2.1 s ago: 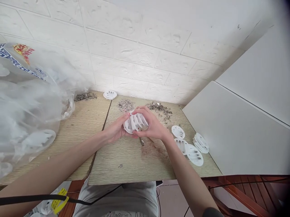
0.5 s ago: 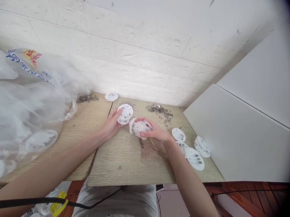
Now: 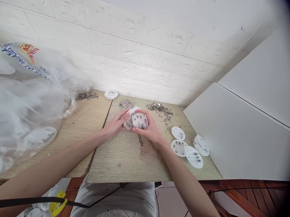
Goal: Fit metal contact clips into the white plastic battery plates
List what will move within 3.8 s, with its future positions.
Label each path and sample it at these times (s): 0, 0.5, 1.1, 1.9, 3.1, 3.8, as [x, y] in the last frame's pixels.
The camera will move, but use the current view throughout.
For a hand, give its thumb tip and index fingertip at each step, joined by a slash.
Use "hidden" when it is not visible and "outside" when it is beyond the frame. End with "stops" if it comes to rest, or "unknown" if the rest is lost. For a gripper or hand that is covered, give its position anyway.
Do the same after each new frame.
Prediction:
left hand: [131, 113]/[134, 109] [131, 116]/[131, 107] [134, 123]/[135, 109] [133, 120]/[133, 108] stops
right hand: [133, 128]/[136, 113] [135, 125]/[143, 108] [133, 125]/[138, 113] [138, 121]/[148, 105] [161, 110]/[148, 108] [125, 132]/[133, 110]

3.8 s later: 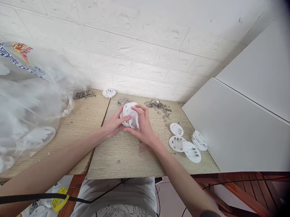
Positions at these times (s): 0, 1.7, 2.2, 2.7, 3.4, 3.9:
stack of white battery plates: [131, 116] hidden [172, 180] hidden hidden hidden
round white battery plate: [178, 143] [178, 143] [178, 143] [178, 143] [170, 138] [148, 127]
round white battery plate: [193, 153] [193, 153] [193, 153] [193, 153] [182, 146] [159, 149]
bunch of white battery plates: [199, 140] [199, 140] [199, 140] [199, 140] [190, 132] [148, 144]
left hand: [132, 117]/[132, 106] [116, 101]/[128, 103] [123, 105]/[132, 110] [124, 107]/[133, 111] [128, 112]/[134, 113] [126, 108]/[134, 113]

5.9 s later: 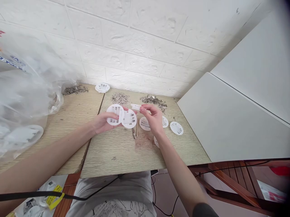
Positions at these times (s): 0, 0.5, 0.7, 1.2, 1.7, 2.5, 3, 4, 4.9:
round white battery plate: [164, 122] [164, 122] [164, 122] [164, 122] [164, 122] [164, 122] [166, 121] [162, 139] [127, 110]
round white battery plate: [145, 124] [145, 124] [145, 124] [146, 124] [146, 119] [124, 111] [123, 111] [123, 111] hidden
round white battery plate: [157, 142] [157, 142] [157, 142] [157, 142] [157, 142] [157, 142] [157, 142] [159, 141] [125, 111]
left hand: [121, 118]/[129, 108] [115, 110]/[120, 105] [116, 111]/[121, 107] [116, 111]/[122, 107] [120, 106]/[127, 108] [123, 111]/[128, 107] [123, 111]/[129, 107] [123, 111]/[127, 108] [124, 108]/[130, 107]
right hand: [140, 108]/[141, 109] [132, 119]/[129, 117] [131, 121]/[127, 123] [144, 120]/[142, 115] [145, 114]/[146, 110] [159, 110]/[161, 108] [167, 116]/[167, 119] [165, 131]/[168, 127] [136, 103]/[136, 98]

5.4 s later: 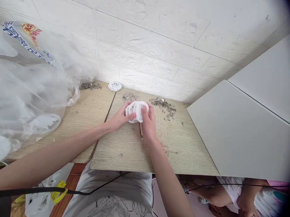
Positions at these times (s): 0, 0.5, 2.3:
bunch of white battery plates: [137, 112] [139, 112] [154, 115]
right hand: [143, 106]/[142, 104] [141, 107]/[139, 105] [158, 111]/[156, 111]

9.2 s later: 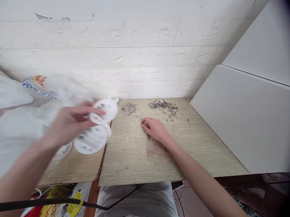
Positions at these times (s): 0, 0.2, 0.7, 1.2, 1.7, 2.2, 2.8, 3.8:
round white battery plate: hidden [129, 122] [138, 126] [143, 126] [147, 121] [149, 119] [152, 117] hidden
round white battery plate: hidden [119, 142] [127, 144] [127, 144] [127, 144] [127, 144] [132, 142] [135, 136]
round white battery plate: hidden hidden hidden [121, 128] [119, 125] [127, 141] [132, 140] hidden
round white battery plate: hidden hidden [136, 123] [135, 129] [138, 125] [140, 122] [142, 121] hidden
right hand: [143, 124]/[142, 125] [145, 123]/[144, 124] [140, 122]/[139, 120] [140, 122]/[138, 123] [144, 119]/[142, 121] [145, 118]/[144, 120] [147, 119]/[148, 119] [143, 119]/[136, 124]

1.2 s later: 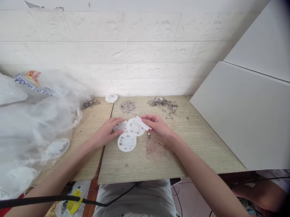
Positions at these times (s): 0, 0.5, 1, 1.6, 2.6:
round white battery plate: [143, 124] [147, 119] [149, 116] [152, 115] hidden
round white battery plate: [127, 142] [127, 142] [127, 142] [131, 140] [135, 134]
round white battery plate: [120, 126] [118, 122] [127, 139] [131, 138] hidden
round white battery plate: [135, 127] [138, 122] [140, 120] [142, 118] hidden
left hand: [124, 130]/[126, 121] [120, 129]/[123, 118] [123, 152]/[134, 136] [135, 148]/[139, 128] [138, 145]/[143, 124]
right hand: [140, 120]/[137, 121] [144, 117]/[142, 119] [145, 116]/[144, 117] [147, 116]/[148, 117] [144, 117]/[136, 121]

